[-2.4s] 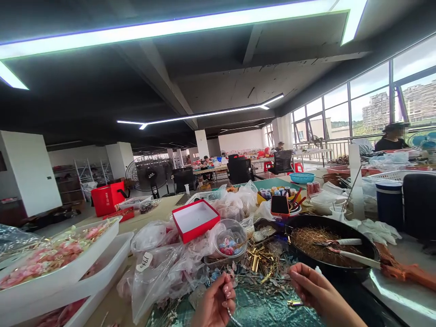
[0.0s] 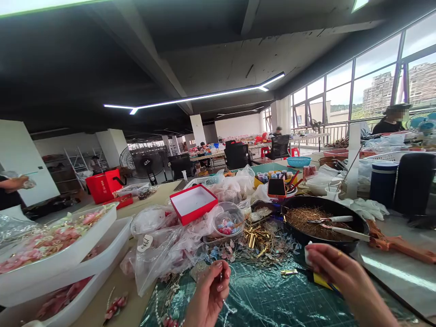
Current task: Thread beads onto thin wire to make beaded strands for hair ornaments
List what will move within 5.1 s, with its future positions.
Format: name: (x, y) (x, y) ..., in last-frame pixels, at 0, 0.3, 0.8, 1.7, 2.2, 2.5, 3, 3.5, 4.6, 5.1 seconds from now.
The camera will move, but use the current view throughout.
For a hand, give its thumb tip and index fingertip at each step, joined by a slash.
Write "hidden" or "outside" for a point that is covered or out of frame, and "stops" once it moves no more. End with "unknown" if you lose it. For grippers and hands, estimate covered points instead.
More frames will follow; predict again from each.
white bead strand with pink ornament on thin wire: (225, 302) (231, 300) (233, 306) (234, 320) (231, 323) (232, 323) (235, 324) outside (226, 309) (226, 310)
left hand: (220, 266)/(226, 269) (230, 268)/(235, 276) (231, 269)/(235, 272) (251, 268)/(254, 275) (246, 272)/(247, 276) (240, 275)/(241, 278) (256, 268)/(262, 270) (262, 269)/(264, 276) (275, 278)/(274, 287) (272, 279)/(271, 289)
right hand: (310, 256)/(307, 252) (252, 285)/(249, 278) (259, 285)/(259, 291) (257, 263)/(258, 269) (265, 273)/(269, 278) (279, 265)/(285, 271) (273, 263)/(274, 268) (274, 258)/(275, 260) (277, 278)/(273, 281) (274, 276)/(271, 280)

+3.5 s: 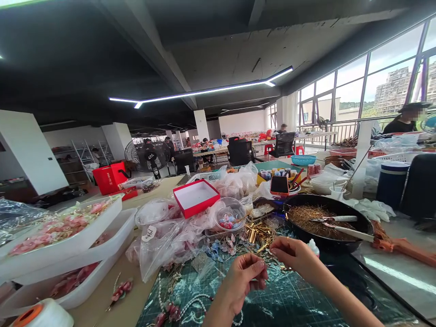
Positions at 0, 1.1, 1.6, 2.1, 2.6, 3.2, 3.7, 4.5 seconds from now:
white bead strand with pink ornament on thin wire: (239, 316) (226, 298) (226, 299) (225, 298) hidden hidden hidden (243, 317)
left hand: (262, 263)/(264, 270) (275, 272)/(273, 281) (272, 272)/(271, 282) (266, 267)/(266, 277) (266, 270)/(269, 277) (260, 262)/(262, 271) (259, 258)/(261, 263) (261, 263)/(262, 269)
right hand: (275, 253)/(275, 255) (277, 272)/(273, 275) (274, 270)/(270, 274) (274, 271)/(273, 279) (278, 263)/(277, 273) (276, 267)/(272, 272) (262, 273)/(259, 275) (267, 267)/(265, 277)

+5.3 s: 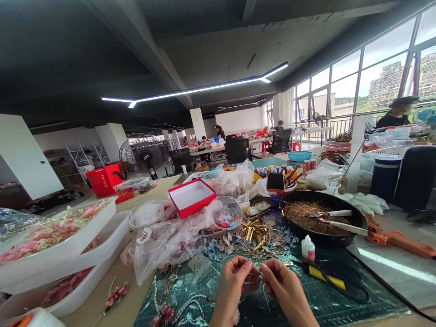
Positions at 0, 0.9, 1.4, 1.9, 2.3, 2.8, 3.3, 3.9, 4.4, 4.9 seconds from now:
white bead strand with pink ornament on thin wire: (237, 315) (236, 316) (236, 315) (235, 312) (246, 307) (241, 310) (236, 314) hidden hidden (239, 318)
left hand: (251, 261)/(253, 268) (255, 265)/(256, 272) (247, 258)/(247, 265) (241, 255)/(246, 262) (250, 274)/(251, 272) (255, 273)/(262, 275) (248, 263)/(250, 272) (259, 274)/(262, 285) (260, 275)/(263, 285) (255, 272)/(258, 283)
right hand: (263, 267)/(263, 278) (263, 268)/(263, 277) (269, 266)/(270, 275) (278, 259)/(279, 272) (272, 253)/(272, 262) (273, 249)/(274, 258) (276, 264)/(278, 266) (271, 295)/(275, 300) (264, 299)/(268, 292) (272, 294)/(279, 293)

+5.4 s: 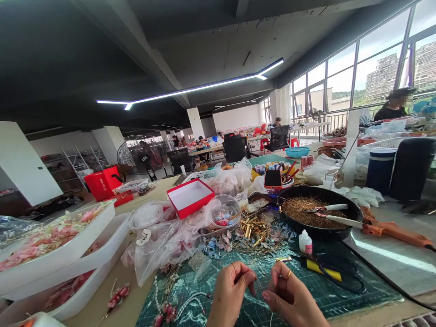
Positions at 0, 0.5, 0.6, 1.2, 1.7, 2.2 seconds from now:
left hand: (254, 271)/(256, 284) (259, 276)/(262, 287) (260, 277)/(263, 288) (260, 279)/(264, 283) (250, 279)/(253, 279) (250, 280)/(251, 284)
right hand: (265, 293)/(276, 289) (264, 286)/(267, 278) (265, 284)/(263, 273) (269, 275)/(265, 279) (268, 264)/(265, 269) (266, 261)/(264, 265)

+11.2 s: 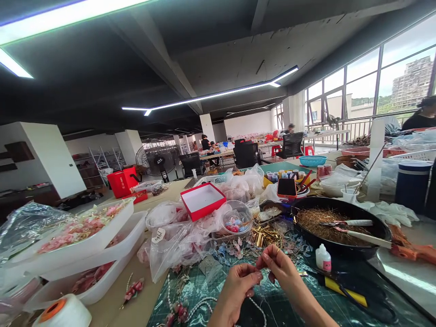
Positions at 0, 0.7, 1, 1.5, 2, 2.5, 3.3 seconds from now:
white bead strand with pink ornament on thin wire: (258, 304) (258, 304) (257, 304) (255, 305) (245, 294) (246, 292) (245, 291)
left hand: (263, 274)/(262, 278) (260, 281)/(262, 284) (261, 285)/(262, 286) (255, 282)/(257, 283) (239, 263)/(239, 263) (240, 260)/(240, 259) (238, 259)/(238, 259)
right hand: (265, 252)/(265, 259) (279, 226)/(280, 231) (289, 217)/(292, 222) (305, 210)/(306, 212) unknown

